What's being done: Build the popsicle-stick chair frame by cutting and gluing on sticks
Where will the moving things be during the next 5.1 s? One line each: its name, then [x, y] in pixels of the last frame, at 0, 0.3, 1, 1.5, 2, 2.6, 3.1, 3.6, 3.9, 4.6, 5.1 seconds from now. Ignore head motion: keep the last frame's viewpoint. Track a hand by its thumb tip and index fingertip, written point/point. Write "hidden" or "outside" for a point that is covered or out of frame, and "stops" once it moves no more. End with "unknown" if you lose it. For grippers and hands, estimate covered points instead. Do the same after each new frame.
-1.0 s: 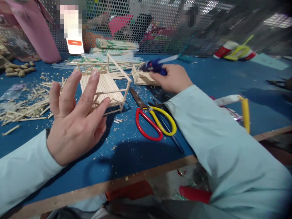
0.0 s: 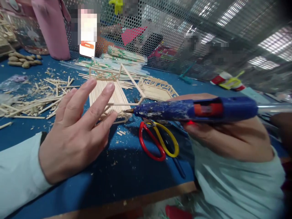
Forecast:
blue hot glue gun: hidden hidden hidden [192, 110] [188, 78] [155, 88] [152, 82] stops
left hand: [108, 131]/[117, 116] [108, 130]/[117, 116] [107, 130]/[117, 117] [107, 131]/[116, 117] [97, 123]/[101, 121] [58, 113]/[58, 115] [42, 130]/[39, 135] [38, 104]/[36, 106] [41, 92]/[43, 85] [30, 98]/[40, 100] [18, 91]/[26, 92]
right hand: [178, 123]/[173, 104] [177, 122]/[172, 102] [174, 124]/[170, 105] [180, 123]/[176, 108] [178, 87]/[183, 79] [161, 93]/[162, 84] [150, 96]/[149, 92] [145, 100]/[143, 96] [144, 102]/[142, 98] [143, 103]/[144, 102] [143, 103]/[145, 103]

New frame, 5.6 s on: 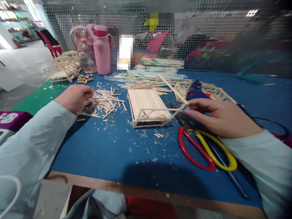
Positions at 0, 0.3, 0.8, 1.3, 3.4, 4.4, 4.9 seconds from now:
short wooden stick piece: hidden hidden hidden [72, 111] [167, 120] [163, 119] [161, 119]
left hand: [92, 95]/[92, 98] [84, 95]/[81, 95] [85, 93]/[87, 91] [79, 86]/[76, 93] unknown
right hand: [185, 110]/[182, 108] [188, 109]/[184, 105] [186, 111]/[184, 109] [183, 111]/[181, 108] [171, 119]/[171, 127] [165, 116]/[165, 123] [165, 117]/[162, 120]

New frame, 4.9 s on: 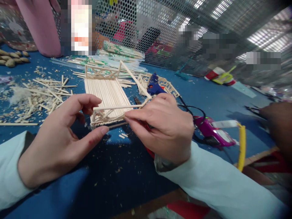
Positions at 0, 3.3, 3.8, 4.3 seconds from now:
wooden stick chair frame: [108, 97] [113, 102] stops
short wooden stick piece: [123, 116] [122, 125] [120, 122] [120, 122]
left hand: [104, 126]/[99, 103] [116, 128]/[133, 73] [113, 127]/[130, 73] [117, 130]/[130, 72]
right hand: [127, 113]/[124, 117] [128, 126]/[129, 113] [123, 121]/[121, 120] [123, 123]/[120, 119]

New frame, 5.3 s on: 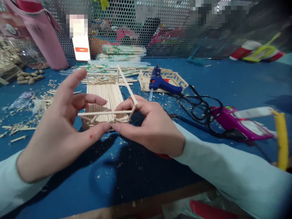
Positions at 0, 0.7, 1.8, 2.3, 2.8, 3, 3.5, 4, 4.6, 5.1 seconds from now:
short wooden stick piece: hidden hidden hidden [123, 133] [121, 133] [120, 137] [125, 133] [124, 138] [121, 149] [117, 110]
left hand: [110, 127]/[92, 72] [109, 121]/[96, 79] [102, 126]/[94, 79] [82, 127]/[78, 99] [100, 117]/[97, 105] [100, 118]/[98, 106] [98, 140]/[101, 140] [146, 159]/[143, 161] [132, 141]/[112, 136] [98, 110]/[88, 72]
right hand: [115, 124]/[117, 116] [113, 120]/[112, 119] [119, 120]/[117, 111] [134, 138]/[134, 138] [124, 135]/[121, 133] [120, 136]/[121, 136] [123, 128]/[130, 132] [133, 127]/[133, 131] [120, 149]/[124, 149] [120, 109]/[121, 116]

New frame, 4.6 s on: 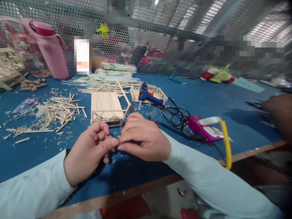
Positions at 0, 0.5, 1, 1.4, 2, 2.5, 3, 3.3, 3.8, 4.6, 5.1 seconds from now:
short wooden stick piece: [117, 145] [114, 115] [112, 114] [114, 113] hidden hidden hidden hidden hidden hidden hidden
short wooden stick piece: [121, 136] [121, 136] [121, 136] [121, 136] [121, 136] [121, 136] [120, 137] [115, 137] [112, 116] stops
left hand: [125, 138]/[110, 136] [102, 115]/[97, 89] [108, 116]/[112, 89] [115, 113]/[110, 90] [112, 113]/[107, 88] [111, 123]/[114, 92] [101, 115]/[98, 89] [103, 120]/[104, 95] [110, 119]/[107, 93] [113, 115]/[104, 93] [115, 114]/[106, 93]
right hand: [116, 145]/[119, 146] [117, 115]/[117, 121] [115, 115]/[113, 119] [118, 116]/[115, 117] [133, 114]/[136, 105] [129, 136]/[124, 136] [123, 135]/[121, 138] [118, 134]/[119, 137] [113, 115]/[111, 115] [124, 119]/[127, 97] [112, 114]/[122, 92]

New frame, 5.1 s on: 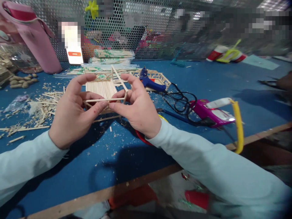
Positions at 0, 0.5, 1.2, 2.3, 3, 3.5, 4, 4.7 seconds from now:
left hand: [111, 103]/[98, 79] [110, 105]/[98, 79] [109, 105]/[98, 79] [108, 105]/[97, 79] [108, 101]/[96, 78] [110, 101]/[99, 81] [109, 104]/[99, 83] [104, 101]/[94, 80]
right hand: [109, 103]/[118, 78] [110, 102]/[118, 76] [109, 104]/[117, 77] [119, 109]/[117, 77] [125, 107]/[122, 99] [131, 60]/[136, 79] [139, 83]/[129, 66] [113, 102]/[113, 106]

